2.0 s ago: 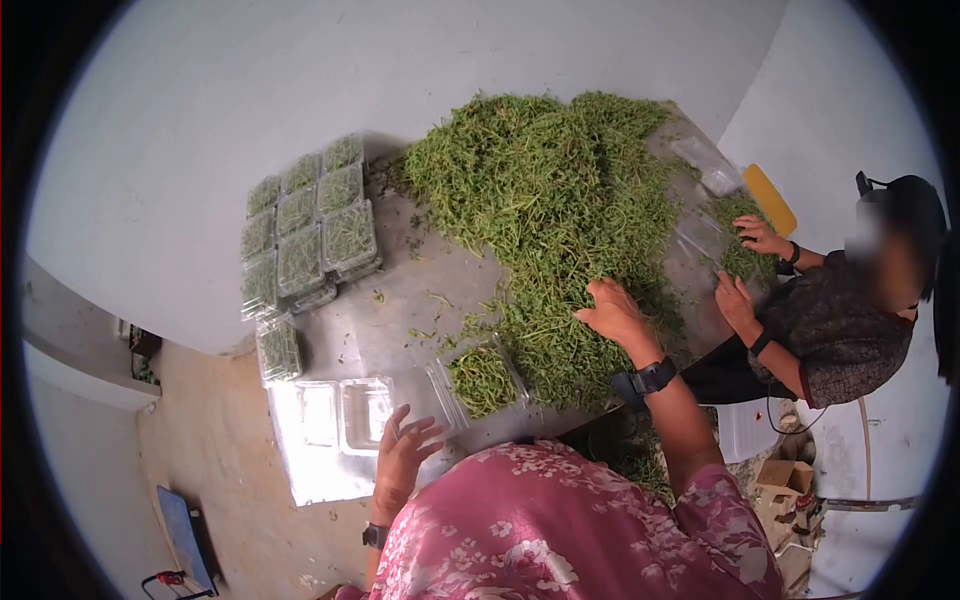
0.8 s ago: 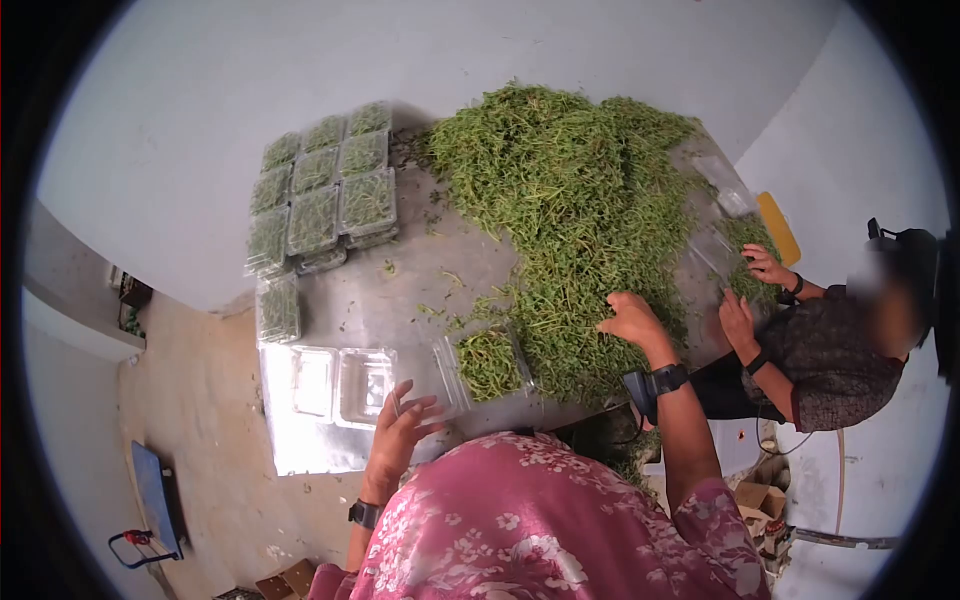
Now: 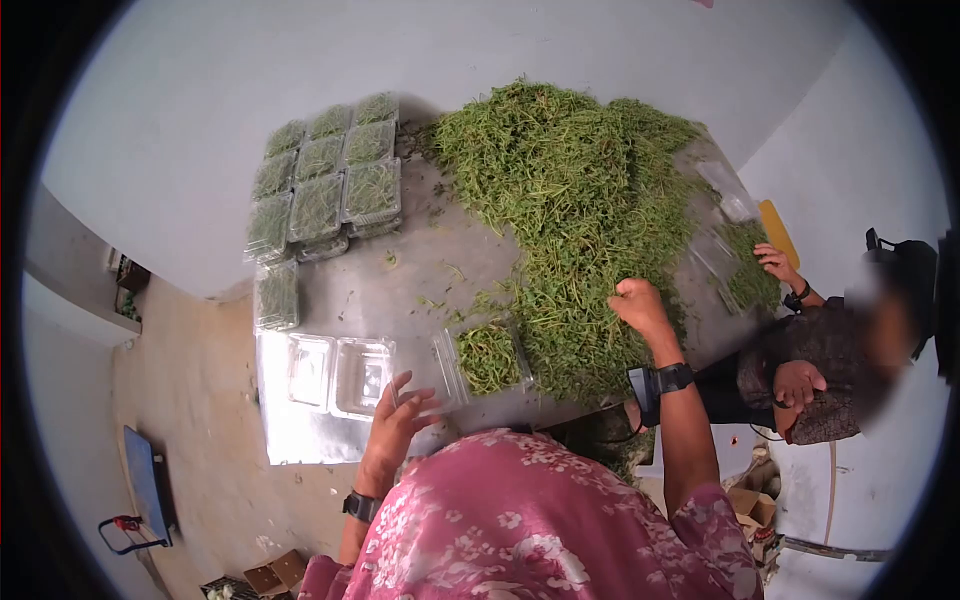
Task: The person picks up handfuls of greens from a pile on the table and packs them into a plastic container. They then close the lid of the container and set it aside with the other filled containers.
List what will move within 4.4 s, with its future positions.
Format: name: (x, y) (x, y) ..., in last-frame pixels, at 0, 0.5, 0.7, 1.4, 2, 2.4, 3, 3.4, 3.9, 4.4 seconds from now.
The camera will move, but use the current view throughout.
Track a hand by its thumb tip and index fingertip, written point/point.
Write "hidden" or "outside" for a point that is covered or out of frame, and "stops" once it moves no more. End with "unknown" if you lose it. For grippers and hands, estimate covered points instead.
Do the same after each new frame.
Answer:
clear clamshell container of greens: (480, 360) (472, 362) (471, 363) (461, 366) (456, 364) (454, 368) (457, 366) (458, 360) (471, 364) (475, 366)
handful of greens: (618, 304) (602, 313) (553, 328) (484, 351) hidden hidden hidden hidden hidden hidden
right hand: (609, 298)/(622, 299) (591, 304)/(598, 306) (539, 323)/(546, 325) (484, 358)/(484, 339) (466, 365)/(460, 346) (471, 356)/(469, 349) (477, 374)/(480, 361) (475, 375)/(474, 363) (489, 328)/(491, 316) (515, 311)/(517, 306)

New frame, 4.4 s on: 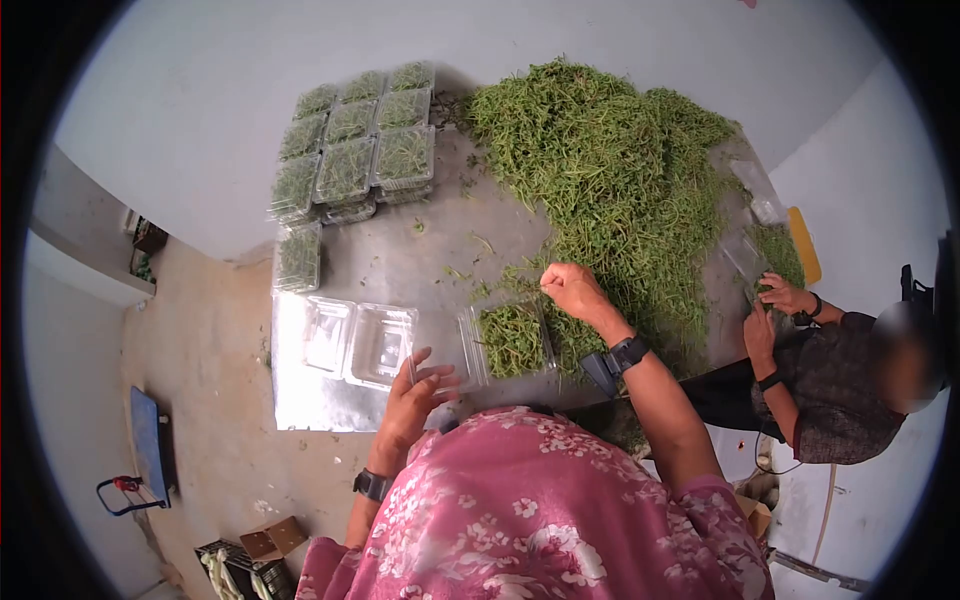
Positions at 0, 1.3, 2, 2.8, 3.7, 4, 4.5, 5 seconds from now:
handful of greens: (543, 285) (549, 300) (515, 312) hidden hidden hidden hidden hidden
right hand: (544, 289)/(546, 284) (550, 302)/(552, 295) (526, 328)/(523, 319) (502, 310)/(504, 295) (501, 338)/(499, 315) (496, 343)/(496, 333) (602, 309)/(620, 287) (628, 303)/(635, 298)

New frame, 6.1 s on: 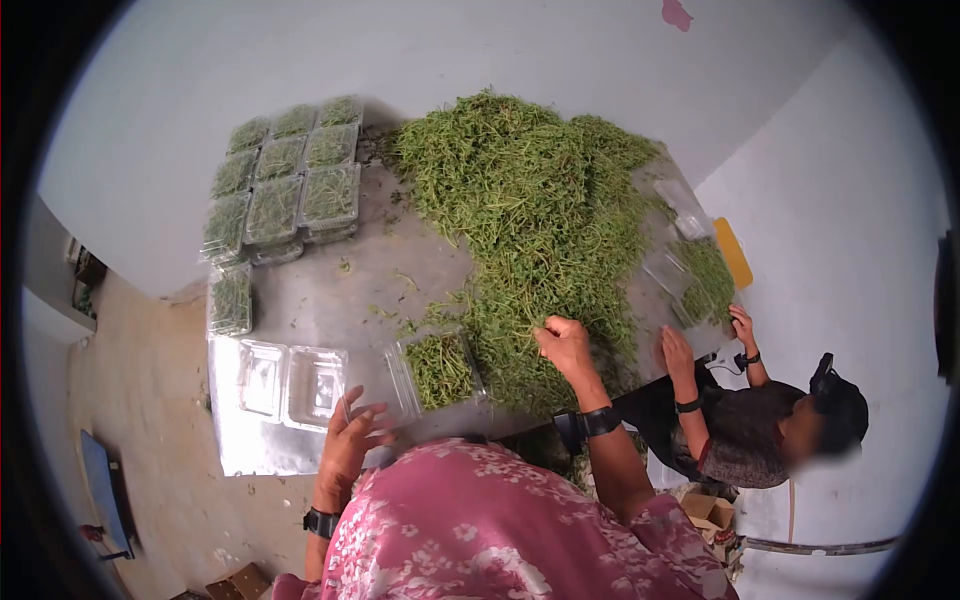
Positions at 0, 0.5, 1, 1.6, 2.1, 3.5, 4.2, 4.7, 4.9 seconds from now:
clear clamshell container of greens: (432, 372) (428, 373) (422, 375) (401, 385) stops
handful of greens: (540, 333) (476, 344) (449, 369) hidden hidden hidden hidden hidden hidden
left hand: (367, 412)/(361, 389) (366, 412)/(361, 390) (367, 412)/(361, 390) (366, 415)/(359, 388) (388, 428)/(366, 381) (376, 416)/(362, 380) (377, 415)/(361, 379) (397, 422)/(369, 372) (403, 424)/(373, 371)
right hand: (537, 328)/(545, 339) (475, 345)/(481, 355) (453, 377)/(456, 363) (433, 384)/(434, 374) (430, 385)/(431, 375) (416, 395)/(415, 390) (428, 367)/(431, 361) (430, 367)/(421, 359) (423, 375)/(417, 366)

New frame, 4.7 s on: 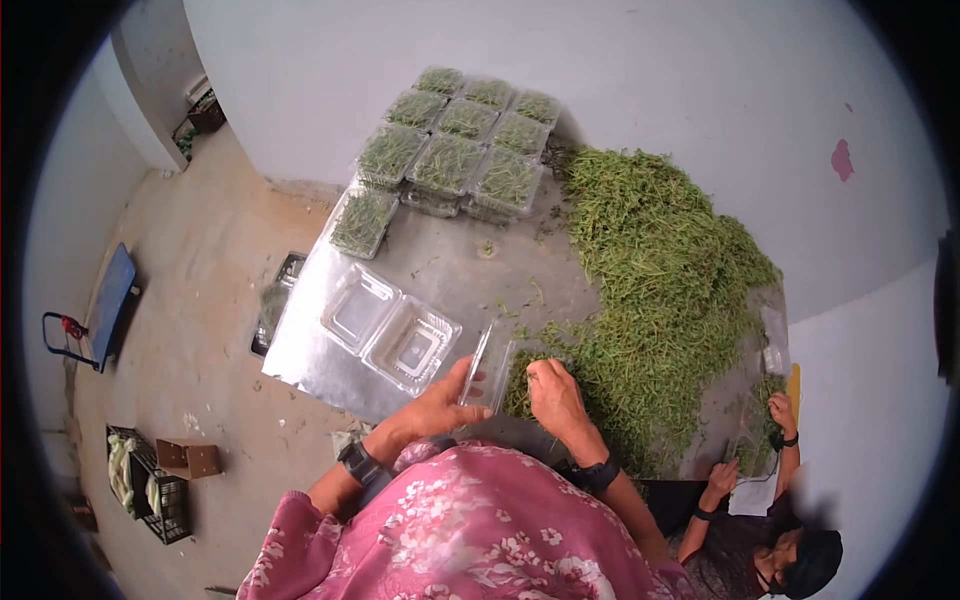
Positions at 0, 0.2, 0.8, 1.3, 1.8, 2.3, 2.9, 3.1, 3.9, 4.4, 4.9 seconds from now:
clear clamshell container of greens: (510, 379) (509, 380) (546, 382) (540, 381) (529, 411) (516, 421) stops
left hand: (490, 416)/(481, 358) (497, 420)/(488, 359) (515, 442)/(518, 377) (512, 419)/(518, 383) (511, 377)/(512, 352) (498, 387)/(499, 380) (495, 389)/(493, 384) (492, 394)/(491, 388) (502, 385)/(502, 383) (504, 387)/(507, 382) (498, 382)/(499, 379)
right hand: (536, 381)/(531, 370) (523, 384)/(521, 374) (588, 388)/(580, 389) (558, 394)/(557, 390) (549, 406)/(544, 385) (542, 409)/(538, 389) (559, 406)/(554, 401) (559, 408)/(554, 403) (554, 396)/(555, 396) (528, 391)/(531, 389) (548, 405)/(549, 396)

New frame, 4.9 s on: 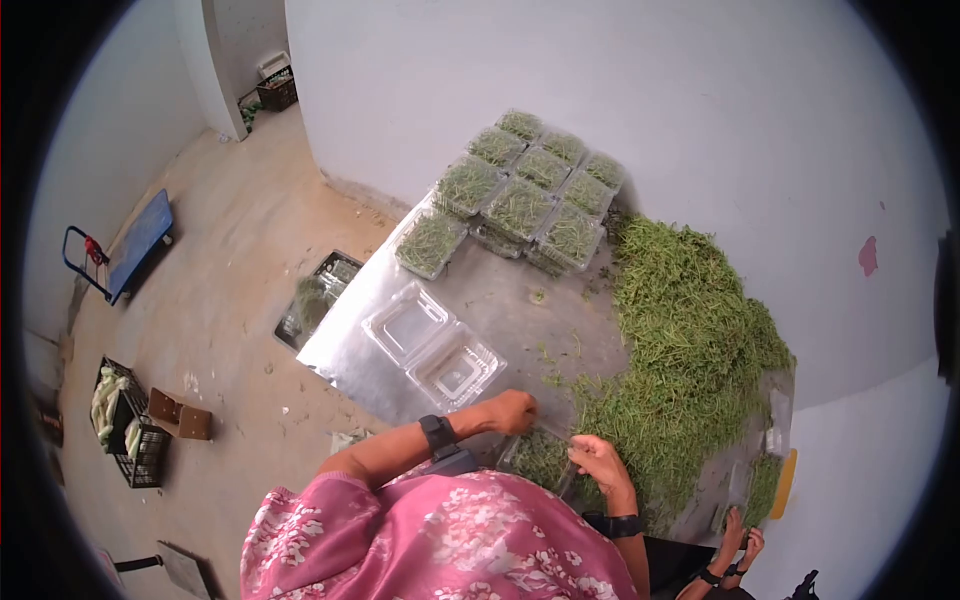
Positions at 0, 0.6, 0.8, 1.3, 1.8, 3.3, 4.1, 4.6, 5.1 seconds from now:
clear clamshell container of greens: (540, 457) (535, 459) (539, 458) (535, 458) (567, 436) (530, 186) (524, 172) stops
empty clear clamshell container: (434, 348) (434, 348) (434, 348) (434, 348) (434, 348) (439, 353) (437, 353) (449, 367) (467, 374)
left hand: (529, 419)/(529, 417) (524, 420)/(525, 415) (526, 415)/(523, 418) (527, 418)/(518, 415) (524, 401)/(522, 396) (371, 345)/(374, 347) (374, 346)/(376, 347) (395, 340)/(395, 342) (503, 402)/(503, 394)
right hand: (570, 448)/(571, 440) (562, 449)/(567, 443) (587, 438)/(579, 443) (577, 443)/(574, 449) (612, 434)/(607, 439) (548, 210)/(542, 209) (469, 317)/(474, 314) (507, 372)/(512, 361) (539, 393)/(533, 391)

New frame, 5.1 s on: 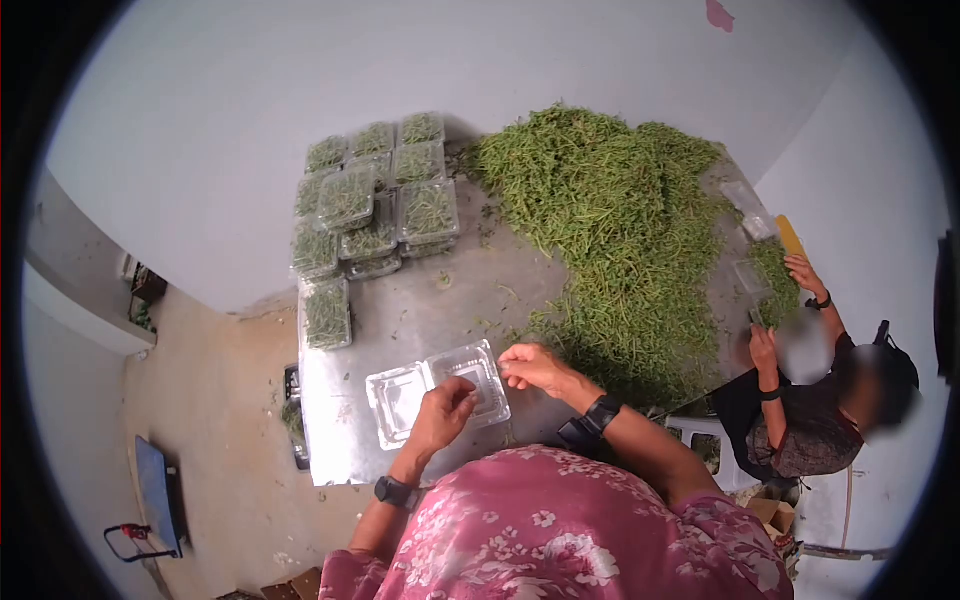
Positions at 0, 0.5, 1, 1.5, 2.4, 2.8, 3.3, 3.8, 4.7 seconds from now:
empty clear clamshell container: (437, 393) (427, 398) (429, 400) (430, 403) (425, 411) (427, 409) (428, 412) (424, 416) (443, 408)
left hand: (474, 400)/(470, 392) (511, 410)/(487, 404) (503, 407)/(488, 409) (494, 405)/(490, 409) (503, 409)/(485, 407) (503, 414)/(491, 412) (492, 404)/(492, 408) (490, 402)/(489, 404) (425, 417)/(433, 411)
right hand: (501, 365)/(498, 364) (493, 380)/(491, 381) (493, 387)/(492, 385) (497, 393)/(496, 389) (492, 401)/(496, 399) (494, 405)/(497, 403) (495, 408)/(497, 407) (495, 410)/(492, 406) (500, 405)/(502, 405)

